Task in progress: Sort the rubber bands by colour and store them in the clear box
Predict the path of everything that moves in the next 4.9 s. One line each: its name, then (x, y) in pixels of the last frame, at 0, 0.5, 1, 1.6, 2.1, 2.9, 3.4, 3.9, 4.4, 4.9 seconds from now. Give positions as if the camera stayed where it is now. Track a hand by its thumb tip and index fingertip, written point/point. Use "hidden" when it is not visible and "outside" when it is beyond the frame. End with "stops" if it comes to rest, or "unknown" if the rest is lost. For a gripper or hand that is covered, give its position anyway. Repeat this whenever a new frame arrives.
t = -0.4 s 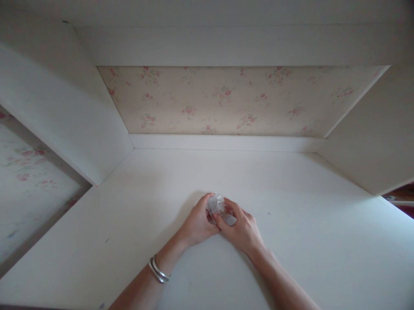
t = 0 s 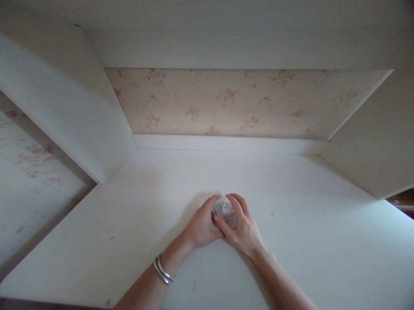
clear plastic box base: (223, 214) (224, 218) (220, 212) (211, 199) (184, 162) (180, 161) (224, 207) (228, 212) stops
clear plastic box lid: (224, 210) (228, 213) (232, 205) (235, 198) (234, 198) (234, 197) (240, 202) (232, 204) (229, 206) (229, 207)
bunch of coloured rubber bands: hidden hidden (219, 213) (210, 200) (200, 187) (187, 169) (183, 169) stops
left hand: (228, 232)/(222, 197) (229, 235)/(228, 199) (230, 230)/(223, 197) (222, 211)/(207, 185) (184, 172)/(184, 153) (187, 169)/(176, 150) (236, 220)/(222, 191) (242, 231)/(224, 195) (233, 218)/(220, 190) (232, 216)/(224, 192)
right hand: (220, 216)/(226, 197) (224, 214)/(224, 200) (235, 205)/(235, 196) (235, 200)/(237, 191) (233, 201)/(234, 192) (232, 200)/(236, 191) (234, 204)/(241, 189) (226, 207)/(235, 192) (238, 198)/(232, 193) (239, 197)/(232, 195)

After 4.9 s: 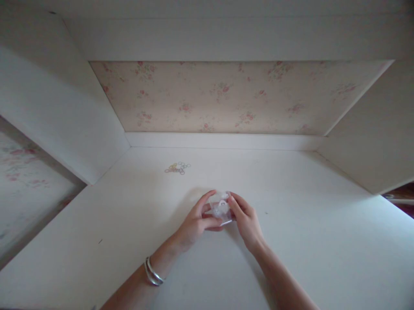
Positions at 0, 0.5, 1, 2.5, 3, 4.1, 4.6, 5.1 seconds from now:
clear plastic box base: (221, 210) (222, 216) (213, 200) (309, 190) stops
clear plastic box lid: (221, 208) (223, 214) (213, 199) (309, 189) stops
left hand: (223, 218)/(216, 192) (215, 203)/(220, 197) (217, 207)/(204, 184) (219, 211)/(222, 211) (219, 210)/(221, 210) (216, 207)/(215, 208) (215, 206)/(215, 208) (184, 177)/(185, 177)
right hand: (231, 198)/(224, 195) (230, 198)/(226, 202) (228, 200)/(220, 198) (322, 196)/(324, 196) (263, 199)/(261, 198) (215, 202)/(211, 207) (215, 203)/(210, 207) (248, 189)/(244, 188)

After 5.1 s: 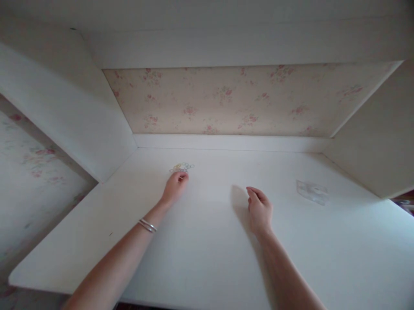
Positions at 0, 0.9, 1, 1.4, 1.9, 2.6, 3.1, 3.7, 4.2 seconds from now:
bunch of coloured rubber bands: (182, 168) (195, 174) (197, 178) (197, 186) (197, 191) (207, 201) (217, 210) stops
left hand: (188, 177)/(189, 177) (198, 173)/(198, 170) (200, 178)/(200, 175) (197, 174)/(199, 173) (202, 183)/(206, 182) (229, 210)/(234, 206) (208, 214)/(214, 206) (211, 208)/(214, 211) (205, 203)/(211, 201)
right hand: (249, 190)/(246, 189) (243, 190)/(238, 189) (242, 190)/(238, 190) (240, 191)/(237, 191) (239, 192)/(235, 192) (237, 194)/(233, 193) (221, 215)/(221, 205) (227, 204)/(223, 202) (216, 218)/(218, 198)

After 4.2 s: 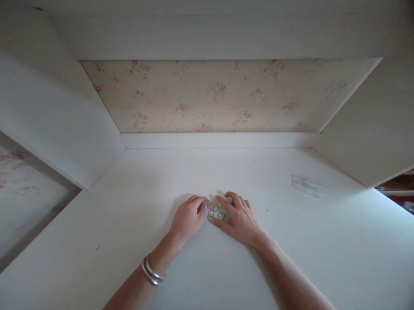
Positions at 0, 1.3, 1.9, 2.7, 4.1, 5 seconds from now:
bunch of coloured rubber bands: (216, 210) (219, 208) (220, 202) (216, 199) (217, 192) (215, 191)
left hand: (203, 203)/(209, 202) (207, 208)/(211, 205) (202, 209)/(213, 204) (209, 209)/(216, 203) stops
right hand: (215, 219)/(216, 197) (229, 207)/(226, 209) (223, 213)/(220, 218) (227, 203)/(224, 197) (224, 208)/(216, 204) (225, 198)/(219, 199)

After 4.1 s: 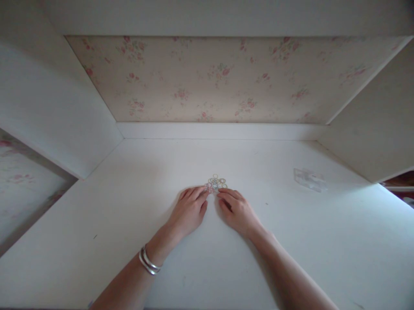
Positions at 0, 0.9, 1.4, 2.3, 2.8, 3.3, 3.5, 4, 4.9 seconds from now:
red rubber band: hidden hidden hidden hidden hidden hidden hidden (211, 196) (199, 222)
left hand: (206, 201)/(214, 191) (205, 200)/(212, 191) (205, 200)/(212, 193) (208, 191)/(209, 194) (207, 192)/(208, 194) (209, 193)/(209, 196) (208, 189)/(210, 192) (206, 183)/(207, 187) (200, 211)/(199, 215)
right hand: (223, 200)/(215, 196) (225, 190)/(218, 190) (224, 192)/(219, 193) (221, 194)/(218, 195) (220, 196)/(218, 198) (220, 197)/(218, 200) (220, 197)/(218, 201) (218, 199)/(216, 202) (214, 195)/(212, 197)

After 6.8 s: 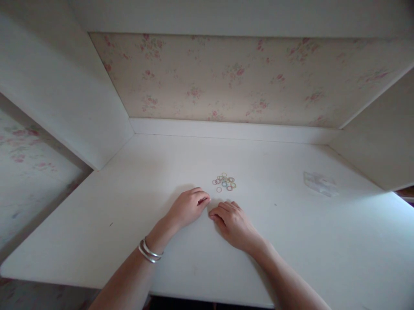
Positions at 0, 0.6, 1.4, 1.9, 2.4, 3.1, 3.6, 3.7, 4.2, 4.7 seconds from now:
pink rubber band: (219, 189) (219, 189) (219, 189) (219, 189) (224, 198) hidden hidden hidden hidden (219, 213)
left hand: (208, 199)/(210, 204) (207, 204)/(207, 210) (207, 209)/(211, 213) (214, 197)/(218, 197) (218, 195)/(221, 199) (209, 210)/(211, 214) (211, 212)/(212, 216) (211, 212)/(212, 216) (212, 213)/(214, 217) (212, 221)/(212, 209)
right hand: (214, 216)/(212, 220) (217, 215)/(218, 216) (220, 213)/(218, 219) (229, 199)/(226, 205) (230, 199)/(225, 202) (229, 196)/(226, 201) (228, 197)/(225, 202) (228, 197)/(225, 202) (228, 198)/(225, 202) (221, 213)/(223, 213)

